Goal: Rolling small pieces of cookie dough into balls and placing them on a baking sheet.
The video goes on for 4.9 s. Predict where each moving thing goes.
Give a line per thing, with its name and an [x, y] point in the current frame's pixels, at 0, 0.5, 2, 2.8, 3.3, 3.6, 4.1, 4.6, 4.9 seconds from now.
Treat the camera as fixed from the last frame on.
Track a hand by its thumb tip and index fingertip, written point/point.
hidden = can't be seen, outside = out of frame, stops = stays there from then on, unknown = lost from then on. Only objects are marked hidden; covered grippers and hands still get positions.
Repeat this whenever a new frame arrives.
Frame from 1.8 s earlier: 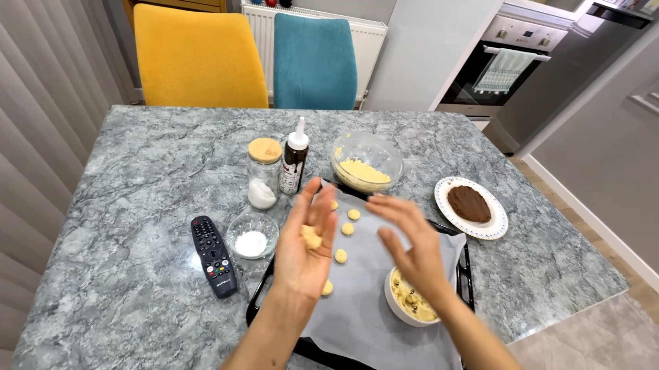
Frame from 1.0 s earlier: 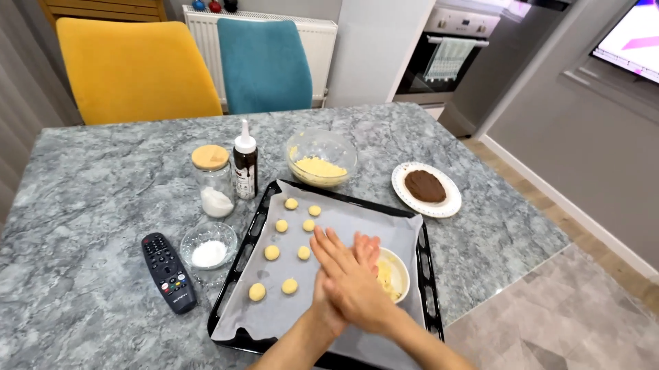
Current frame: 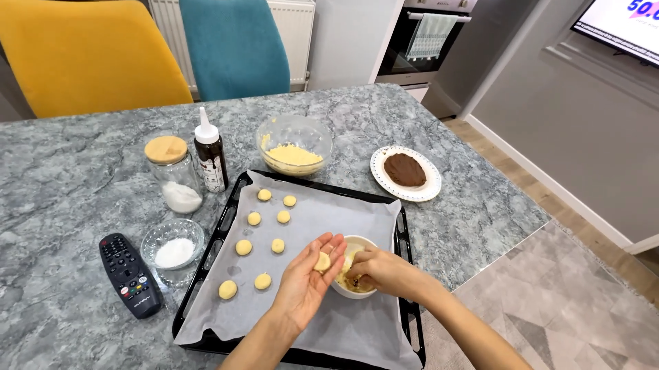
cookie dough ball with dark specks: [322, 261] [322, 265] [332, 271] [335, 299] [333, 320] hidden hidden hidden [332, 270]
left hand: [314, 243]/[331, 238] [316, 248]/[332, 238] [328, 256]/[341, 245] [319, 277]/[326, 249] [302, 273]/[340, 252] [323, 266]/[364, 252] [319, 238]/[358, 225] [307, 234]/[346, 218] [316, 236]/[346, 227]
right hand: [364, 283]/[350, 279] [365, 281]/[358, 276] [384, 264]/[375, 249] [361, 296]/[358, 279] [351, 316]/[345, 295] [346, 278]/[343, 239] [333, 260]/[328, 226] [308, 267]/[297, 230] [381, 217]/[364, 192]

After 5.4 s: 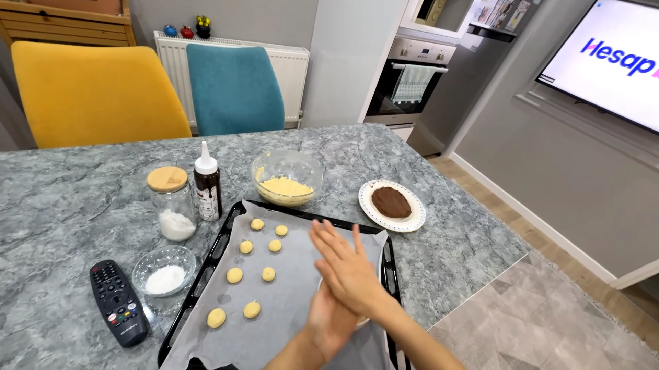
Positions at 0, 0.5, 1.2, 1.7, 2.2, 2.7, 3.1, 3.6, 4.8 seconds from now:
left hand: [320, 265]/[354, 255] [320, 261]/[353, 249] [317, 266]/[352, 253] [325, 276]/[357, 257] [328, 275]/[357, 256] [322, 268]/[360, 254] [304, 258]/[339, 242] [296, 251]/[331, 235] [316, 257]/[355, 244]
right hand: [318, 267]/[310, 236] [324, 287]/[322, 250] [320, 270]/[316, 232] [313, 294]/[307, 251] [288, 316]/[280, 270] [320, 287]/[311, 240] [348, 271]/[340, 240] [366, 351]/[349, 338] [328, 280]/[322, 244]

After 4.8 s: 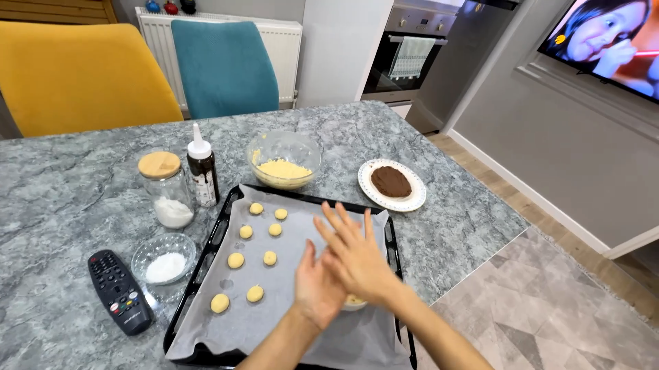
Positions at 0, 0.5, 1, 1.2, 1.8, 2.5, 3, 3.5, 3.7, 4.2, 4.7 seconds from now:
cookie dough ball with dark specks: hidden hidden [342, 288] [321, 290] [251, 297] [231, 341] [230, 330] stops
left hand: [307, 238]/[347, 224] [314, 242]/[351, 228] [320, 246]/[366, 238] [320, 249]/[362, 234] [217, 251]/[267, 228] [116, 249]/[169, 217] [142, 244]/[189, 220] [296, 235]/[323, 223] [305, 238]/[328, 226] [324, 245]/[344, 238] [323, 246]/[347, 227]
right hand: [320, 261]/[313, 225] [298, 295]/[287, 256] [345, 254]/[323, 211] [299, 286]/[289, 241] [265, 305]/[254, 277] [235, 343]/[235, 327] [338, 255]/[332, 245] [343, 293]/[339, 279] [346, 287]/[343, 279] [344, 268]/[338, 254] [307, 285]/[293, 251]

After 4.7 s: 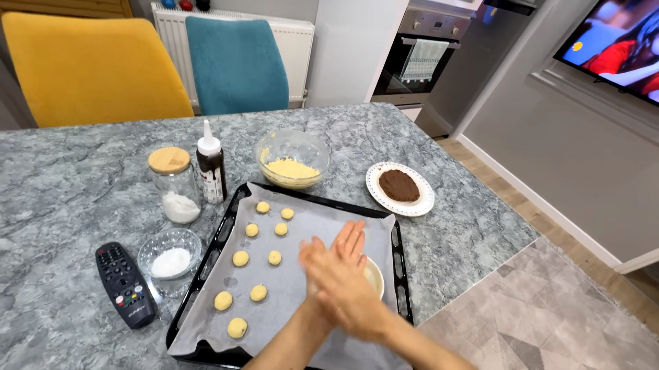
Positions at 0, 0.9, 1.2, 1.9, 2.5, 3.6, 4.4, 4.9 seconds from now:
left hand: [334, 248]/[359, 230] [328, 249]/[364, 236] [337, 262]/[370, 243] [323, 251]/[368, 236] [321, 239]/[361, 225] [332, 244]/[367, 223] [334, 244]/[369, 225] [335, 250]/[369, 230]
right hand: [318, 288]/[304, 252] [332, 249]/[330, 213] [322, 272]/[315, 234] [313, 285]/[308, 245] [333, 252]/[328, 214] [325, 265]/[313, 224] [313, 291]/[303, 248] [310, 297]/[299, 252]

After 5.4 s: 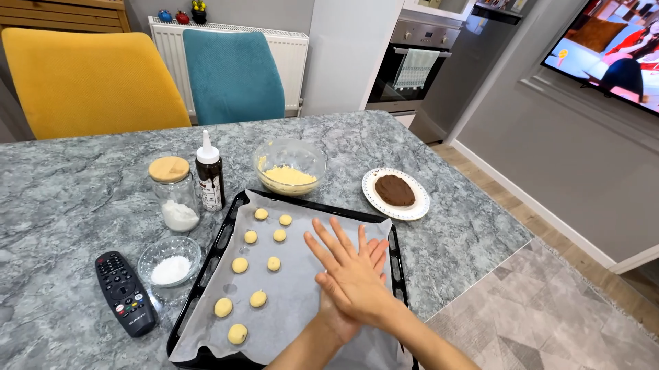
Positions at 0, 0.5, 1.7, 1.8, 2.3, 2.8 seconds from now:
left hand: [327, 256]/[366, 239] [314, 234]/[354, 219] [330, 254]/[362, 235] [333, 253]/[368, 236] [325, 247]/[364, 231] [329, 250]/[369, 234]
right hand: [314, 279]/[306, 238] [350, 270]/[343, 246] [304, 284]/[297, 241] [309, 261]/[305, 220] [309, 275]/[299, 233] [343, 247]/[358, 222]

